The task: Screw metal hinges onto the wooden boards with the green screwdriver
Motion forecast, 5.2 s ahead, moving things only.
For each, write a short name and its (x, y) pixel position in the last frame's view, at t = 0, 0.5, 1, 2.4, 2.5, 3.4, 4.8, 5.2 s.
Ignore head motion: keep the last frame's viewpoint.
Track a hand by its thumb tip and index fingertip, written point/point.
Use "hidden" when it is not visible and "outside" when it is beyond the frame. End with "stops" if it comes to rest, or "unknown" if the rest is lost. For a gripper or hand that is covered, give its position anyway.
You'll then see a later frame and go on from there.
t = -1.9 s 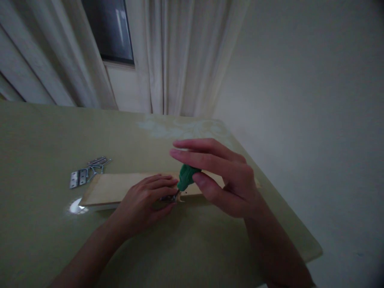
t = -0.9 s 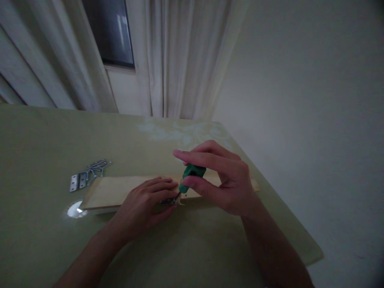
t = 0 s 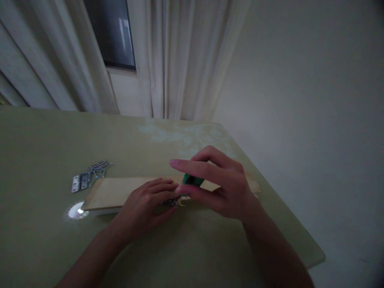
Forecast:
green screwdriver: (189, 182) (187, 183) (193, 184) (193, 177) (191, 180) (190, 175) (191, 173) (184, 183)
right hand: (182, 193)/(170, 164) (190, 183)/(168, 152) (175, 186)/(183, 170) (181, 186)/(172, 156) (195, 174)/(172, 150) (175, 187)/(179, 176) (180, 185)/(191, 163) (198, 179)/(179, 177)

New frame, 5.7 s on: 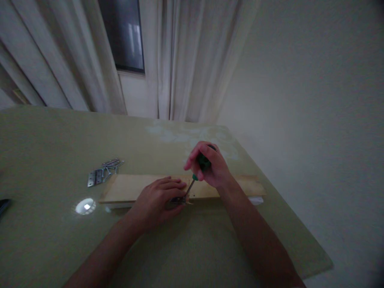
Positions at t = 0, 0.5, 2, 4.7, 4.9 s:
green screwdriver: (199, 170) (198, 185) (232, 181) (240, 282) (215, 230)
small wooden board with metal hinge: (178, 197) (178, 196) (179, 195) (180, 284) (190, 246)
right hand: (199, 143)/(193, 159) (205, 147)/(208, 171) (252, 167)/(243, 167) (202, 272)/outside (197, 219)/(203, 226)

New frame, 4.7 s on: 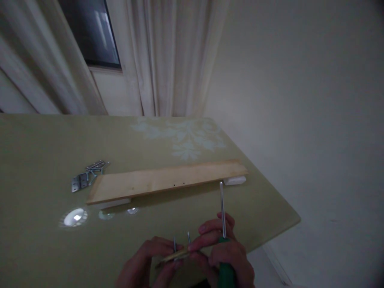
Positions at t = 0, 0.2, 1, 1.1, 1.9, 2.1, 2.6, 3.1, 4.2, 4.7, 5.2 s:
green screwdriver: (225, 244) (204, 209) (205, 187) (218, 187) (203, 195) (203, 194) (202, 195) (200, 189) (194, 188) (190, 182) (187, 190)
small wooden board with metal hinge: (174, 257) (182, 227) (181, 212) (182, 214) (158, 182) (160, 182) (161, 183) (152, 182) (140, 186) stops
right hand: (194, 244)/(207, 262) (187, 203)/(193, 207) (185, 189)/(191, 183) (199, 193)/(198, 173) (202, 202)/(200, 190) (200, 202)/(199, 190) (201, 202)/(199, 190) (205, 199)/(200, 185) (197, 192)/(196, 192) (193, 186)/(193, 182) (190, 189)/(192, 198)

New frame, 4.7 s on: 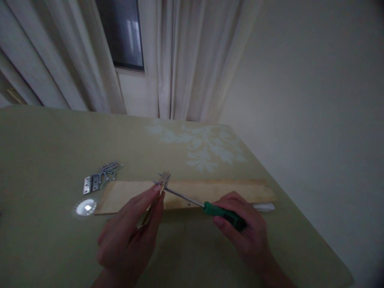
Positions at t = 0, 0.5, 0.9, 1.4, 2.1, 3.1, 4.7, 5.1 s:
green screwdriver: (211, 210) (206, 218) (207, 218) (206, 212) (208, 210) (217, 198) hidden (223, 199)
small wooden board with metal hinge: (152, 206) (152, 206) (155, 203) (154, 187) (157, 198) (154, 184) (204, 247) (204, 244)
left hand: (158, 195)/(161, 191) (154, 197)/(158, 192) (160, 195)/(162, 189) (156, 188)/(154, 180) (161, 192)/(157, 186) (157, 185)/(144, 178) (212, 232)/(209, 223) (202, 225)/(200, 220)
right hand: (215, 216)/(215, 208) (211, 219)/(211, 228) (207, 223)/(210, 218) (204, 218)/(204, 210) (207, 213)/(208, 206) (216, 204)/(221, 200) unknown

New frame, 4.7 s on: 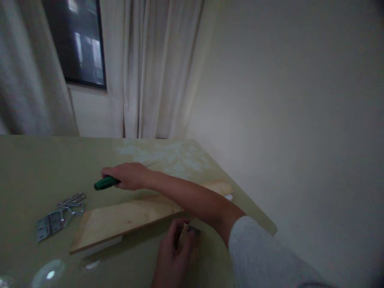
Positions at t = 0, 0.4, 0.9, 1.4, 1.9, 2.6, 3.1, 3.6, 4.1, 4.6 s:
green screwdriver: hidden (199, 199) (205, 221) (199, 219) (184, 207) (184, 206) (189, 198) (183, 203) (183, 206) (182, 209)
small wooden board with metal hinge: (190, 242) (190, 239) (184, 229) (186, 235) (181, 232) (182, 223) (183, 223) (185, 226) (187, 227) (188, 229)
left hand: (194, 227)/(191, 223) (187, 222)/(183, 223) (180, 221)/(175, 216) (182, 218)/(172, 217) (177, 232)/(163, 222) (180, 242)/(186, 224) (180, 241)/(186, 221) (183, 241)/(186, 221) stops

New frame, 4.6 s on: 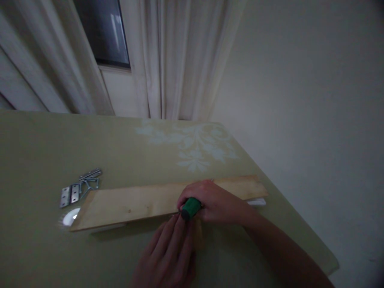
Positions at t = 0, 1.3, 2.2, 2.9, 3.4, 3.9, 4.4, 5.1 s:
green screwdriver: (191, 208) (207, 188) (198, 172) (194, 181) (197, 191) (198, 193) (197, 193) (199, 190)
small wooden board with metal hinge: (197, 232) (186, 230) stops
left hand: (190, 246)/(195, 223) (177, 203)/(178, 207) (180, 206)/(180, 210) (181, 210)/(181, 208) (180, 208)/(179, 209) (180, 208)/(179, 209) stops
right hand: (191, 211)/(180, 214) (193, 198)/(193, 194) (175, 178)/(187, 157) (178, 190)/(174, 164) (191, 200)/(172, 172) (196, 201)/(170, 180) (192, 205)/(174, 178) (194, 195)/(172, 174)

